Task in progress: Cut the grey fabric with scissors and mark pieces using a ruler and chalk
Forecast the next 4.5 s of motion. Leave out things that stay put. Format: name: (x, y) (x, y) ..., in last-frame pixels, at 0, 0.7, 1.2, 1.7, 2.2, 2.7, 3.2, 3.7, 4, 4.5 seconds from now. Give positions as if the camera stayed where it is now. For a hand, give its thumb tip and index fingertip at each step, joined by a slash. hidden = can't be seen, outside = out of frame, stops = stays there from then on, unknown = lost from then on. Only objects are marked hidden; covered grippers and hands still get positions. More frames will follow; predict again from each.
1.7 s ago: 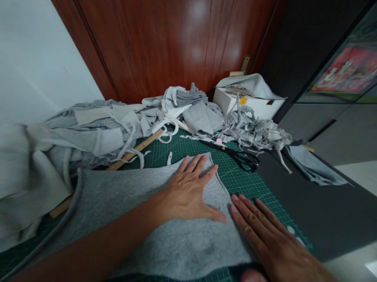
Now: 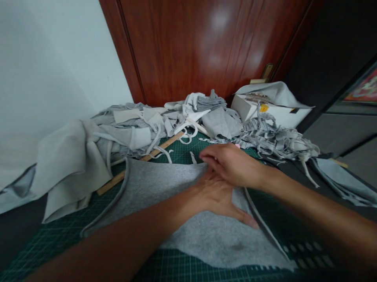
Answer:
wooden ruler: (144, 160) (151, 152) (213, 99) (263, 162) (241, 176) (253, 186) (262, 194) (250, 171) (248, 150) (279, 144)
right hand: (207, 158)/(203, 164) (180, 127)/(181, 129) (243, 128)/(243, 124) (256, 172)/(257, 184) (242, 194)/(241, 182) (256, 209)/(254, 187) (274, 220)/(255, 195) (259, 191)/(245, 184) (245, 156)/(239, 159) (286, 137)/(279, 137)

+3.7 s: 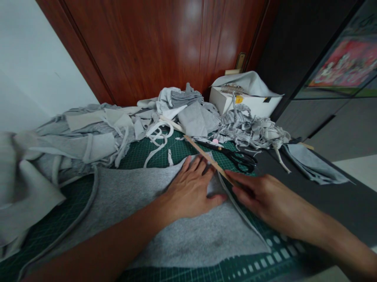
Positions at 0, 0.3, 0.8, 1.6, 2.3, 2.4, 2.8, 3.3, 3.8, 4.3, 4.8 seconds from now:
wooden ruler: (222, 172) (218, 150) (243, 141) (271, 134) (220, 176) (217, 185) (222, 195) (219, 199) (219, 207) (215, 194) (215, 188)
left hand: (226, 199)/(220, 166) (226, 200)/(216, 165) (226, 199)/(217, 165) (225, 188)/(219, 158) (214, 180)/(214, 159) (210, 178)/(211, 159) (211, 191)/(213, 167) (211, 176)/(214, 160) (212, 181)/(214, 166) (209, 182)/(208, 162) (213, 174)/(209, 163)
right hand: (234, 192)/(221, 185) (219, 155)/(215, 158) (255, 132)/(250, 132) (267, 155)/(271, 157) (223, 194)/(226, 202) (223, 204)/(221, 207) (231, 230)/(218, 190) (216, 238)/(213, 200) (221, 195)/(213, 179) (216, 183)/(210, 172) (210, 155)/(210, 157)

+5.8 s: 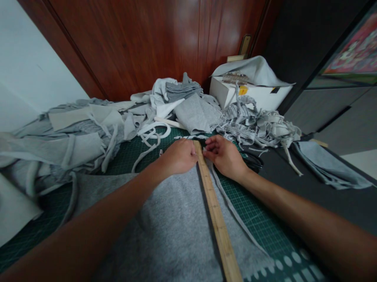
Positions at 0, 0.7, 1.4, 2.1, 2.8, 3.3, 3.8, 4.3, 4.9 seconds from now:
wooden ruler: (213, 205) (214, 206) (215, 207) (215, 211) (210, 204) (208, 200) (208, 201) (211, 201) (214, 203)
left hand: (192, 155)/(193, 158) (195, 153)/(198, 144) (194, 152)/(197, 154) (194, 155)/(204, 154) (204, 166)/(205, 156) (208, 181)/(203, 165) (208, 187)/(204, 158) (209, 189)/(203, 154) (204, 182)/(198, 150)
right hand: (204, 152)/(204, 145) (213, 154)/(211, 139) (210, 151)/(210, 153) (214, 151)/(208, 152) (210, 163)/(206, 159) (208, 168)/(209, 161) (213, 205)/(211, 156) (214, 208)/(210, 154) (216, 210)/(210, 154)

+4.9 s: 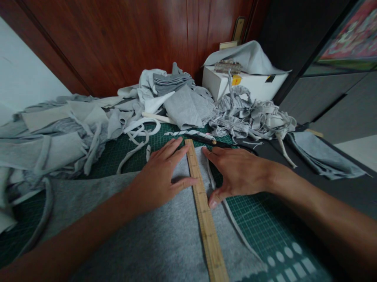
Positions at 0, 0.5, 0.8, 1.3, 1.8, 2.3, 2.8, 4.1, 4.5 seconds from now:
wooden ruler: (202, 205) (196, 211) (196, 211) (196, 211) (192, 213) (192, 201) (196, 201) (203, 199) (204, 199)
grey fabric panel with curled edges: (125, 229) (118, 234) (115, 236) (110, 238) (120, 222) stops
left hand: (195, 180)/(189, 147) (175, 195)/(182, 163) (170, 198)/(175, 164) (164, 199)/(169, 164) (181, 205)/(187, 166) (187, 203)/(194, 157) (190, 207)/(198, 170) (195, 206)/(200, 169) (196, 205)/(200, 169)
right hand: (208, 209)/(202, 150) (206, 213)/(202, 153) (203, 213)/(201, 151) (199, 212)/(199, 150) (200, 211)/(198, 151) (197, 209)/(196, 150) (202, 208)/(195, 152) (210, 214)/(198, 157) (211, 214)/(198, 156)

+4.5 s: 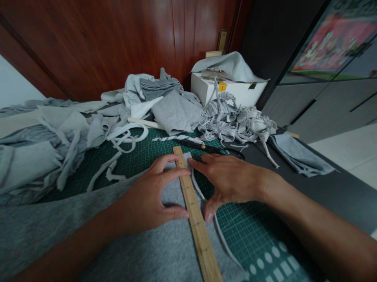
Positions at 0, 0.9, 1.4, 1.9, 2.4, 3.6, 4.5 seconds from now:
wooden ruler: (194, 209) (202, 244) (200, 232) (202, 229) (201, 229) (199, 215) (199, 213)
left hand: (186, 215)/(191, 175) (198, 228)/(191, 175) (195, 210)/(191, 165) (196, 210)/(191, 164) (195, 210)/(191, 164) (191, 208)/(188, 163) (191, 209)/(187, 164)
right hand: (203, 222)/(188, 162) (206, 215)/(190, 167) (201, 200)/(187, 159) (201, 201)/(187, 160) (202, 200)/(188, 165) (200, 179)/(206, 183) (201, 179)/(205, 182)

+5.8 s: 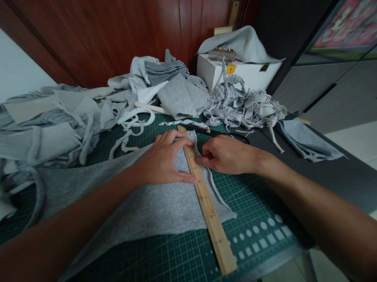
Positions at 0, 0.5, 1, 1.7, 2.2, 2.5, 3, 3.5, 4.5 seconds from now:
wooden ruler: (203, 193) (201, 193) (202, 194) (203, 193) (202, 193) (203, 193) (212, 199) (218, 193) (215, 192)
left hand: (197, 186)/(193, 147) (196, 184)/(192, 146) (196, 185)/(193, 147) (197, 183)/(194, 148) (198, 186)/(193, 148) (198, 186)/(193, 148) (199, 178)/(196, 148) (198, 175)/(198, 146) (198, 175)/(197, 146)
right hand: (199, 159)/(211, 166) (217, 208)/(228, 216) (216, 222)/(214, 200) (214, 236)/(197, 200) (212, 215)/(202, 165) (218, 227)/(221, 202) (232, 249)/(213, 227) (211, 229)/(198, 228) (214, 251)/(204, 235)

